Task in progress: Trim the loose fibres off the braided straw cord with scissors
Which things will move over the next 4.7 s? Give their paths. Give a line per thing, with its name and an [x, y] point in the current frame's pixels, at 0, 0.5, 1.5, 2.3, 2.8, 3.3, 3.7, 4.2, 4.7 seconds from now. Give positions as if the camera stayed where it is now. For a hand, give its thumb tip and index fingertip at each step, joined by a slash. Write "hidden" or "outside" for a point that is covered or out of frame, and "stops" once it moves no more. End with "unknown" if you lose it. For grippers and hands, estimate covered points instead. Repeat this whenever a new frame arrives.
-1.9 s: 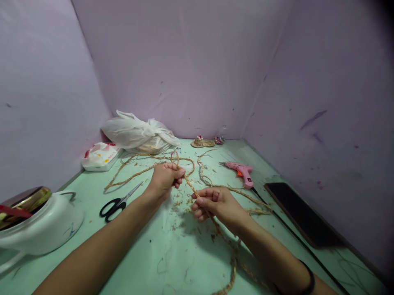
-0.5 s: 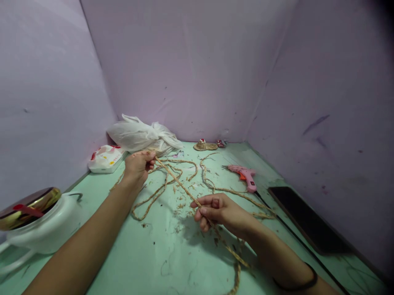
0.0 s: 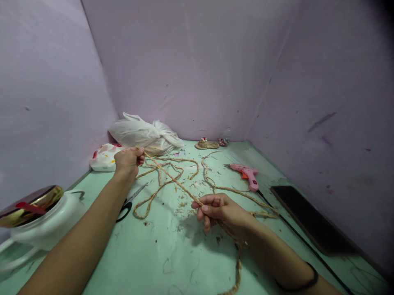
braided straw cord: [176, 182] [198, 184] [185, 176] [192, 186] [201, 190] [200, 189] [192, 185] [189, 188] [192, 184]
right hand: [199, 210]/[194, 209] [202, 198]/[198, 194] [204, 197]/[202, 199] [213, 186]/[214, 192] [204, 197]/[207, 197] [201, 198]/[205, 203] [203, 197]/[193, 205] [200, 202]/[201, 216] [203, 194]/[195, 201]

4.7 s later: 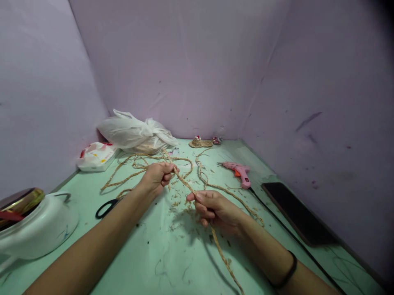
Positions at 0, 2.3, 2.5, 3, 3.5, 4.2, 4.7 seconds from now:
braided straw cord: [185, 183] [195, 176] [196, 174] [192, 179] [191, 182] [193, 179] [193, 177]
black-handled scissors: [113, 204] [141, 204] [180, 193] [180, 199] [179, 201] [176, 194] [176, 198]
left hand: [180, 168]/[180, 172] [150, 216]/[151, 189] [170, 205]/[180, 187] [169, 210]/[182, 192] [165, 211]/[183, 194] [166, 204]/[176, 186] [167, 208]/[178, 189]
right hand: [195, 193]/[188, 200] [199, 189]/[195, 186] [200, 190]/[198, 188] [198, 201]/[193, 194] [199, 205]/[192, 201] [198, 194]/[192, 193] [199, 195]/[194, 202]

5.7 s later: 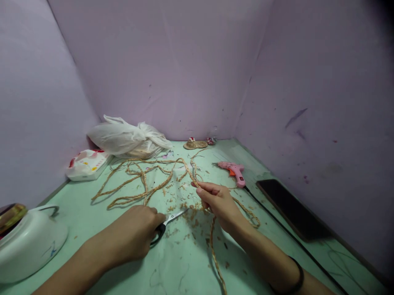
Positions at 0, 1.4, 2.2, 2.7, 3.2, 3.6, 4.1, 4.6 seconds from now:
braided straw cord: [191, 176] [185, 185] [181, 195] [176, 192] [174, 192] [174, 191] [180, 191] [179, 195]
black-handled scissors: [164, 224] [164, 259] stops
left hand: [153, 232]/[156, 237] [164, 196]/[162, 205] [178, 179]/[178, 184] [163, 171]/[162, 173] [159, 169]/[157, 170] [155, 167]/[155, 168] [189, 190]/[183, 196] [180, 184]/[177, 188]
right hand: [195, 189]/[190, 184] [189, 196]/[182, 193] [181, 205]/[185, 211] [183, 212]/[186, 208] [184, 214]/[188, 210] [184, 213]/[190, 208] [187, 200]/[184, 206] [190, 203]/[182, 208]

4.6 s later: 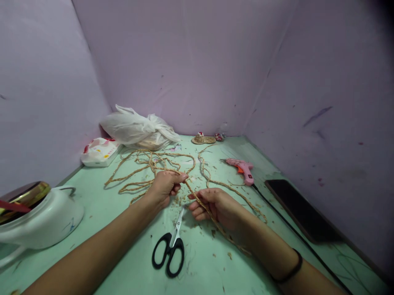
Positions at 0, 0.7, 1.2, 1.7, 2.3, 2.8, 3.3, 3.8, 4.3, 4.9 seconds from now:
braided straw cord: [188, 186] [189, 176] [192, 171] [193, 172] [195, 165] [194, 169] [190, 172] [188, 170] [189, 175] [186, 178]
black-handled scissors: [172, 243] [172, 243] [175, 234] [171, 217] [171, 192] [175, 195] [186, 192] [184, 189] [182, 190] [181, 182]
left hand: [190, 176]/[186, 179] [190, 200]/[176, 209] [167, 251]/[174, 231] [154, 237]/[168, 226] [167, 203]/[171, 192] [175, 208]/[179, 189] [179, 201]/[186, 180] [176, 199]/[184, 176] [171, 200]/[185, 183] [174, 192]/[184, 187]
right hand: [198, 195]/[190, 199] [199, 192]/[195, 189] [202, 188]/[199, 184] [204, 186]/[203, 183] [208, 184]/[206, 181] [206, 184]/[205, 181] [206, 187]/[204, 185] [206, 185]/[202, 181] [205, 184]/[208, 191] [202, 187]/[199, 192]

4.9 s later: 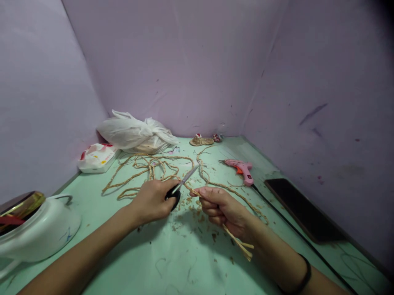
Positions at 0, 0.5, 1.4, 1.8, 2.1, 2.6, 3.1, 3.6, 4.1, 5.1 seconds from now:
braided straw cord: [183, 182] [184, 176] [185, 178] [186, 176] [185, 177] [185, 180] [184, 181] [183, 171] [185, 176] [179, 194]
black-handled scissors: [179, 186] [179, 192] [179, 198] [176, 188] [181, 194] [182, 196] [182, 199] [177, 192] [178, 195] [164, 176]
left hand: [172, 197]/[182, 191] [171, 202]/[182, 191] [169, 206]/[183, 201] [169, 201]/[181, 194] [173, 207]/[184, 182] [173, 208]/[184, 184] [171, 212]/[187, 198] [166, 205]/[180, 183] [163, 206]/[181, 191] [179, 181]/[168, 171]
right hand: [199, 191]/[197, 196] [203, 184]/[201, 189] [201, 184]/[203, 193] [203, 183]/[200, 189] [202, 188]/[202, 190] [200, 193]/[196, 192] [198, 191]/[199, 196] [201, 185]/[200, 191] [198, 187]/[194, 194] [189, 210]/[181, 205]

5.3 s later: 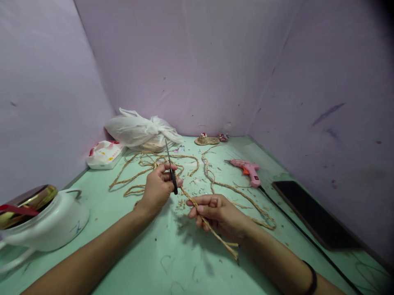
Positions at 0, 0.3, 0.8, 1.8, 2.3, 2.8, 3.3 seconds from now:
braided straw cord: [185, 193] [183, 191] [183, 192] [193, 176] [192, 180] [198, 169] [195, 171]
black-handled scissors: [172, 171] [168, 168] [167, 168] [188, 194] [186, 196] [184, 223] [182, 260]
left hand: [184, 180]/[175, 169] [180, 176]/[172, 165] [179, 177]/[171, 167] [178, 204]/[191, 183] [171, 207]/[189, 195] unknown
right hand: [195, 209]/[188, 205] [195, 213]/[188, 204] [194, 213]/[194, 210] [207, 192]/[203, 187] [207, 196]/[202, 194] [212, 186]/[209, 180] [207, 192]/[203, 183]

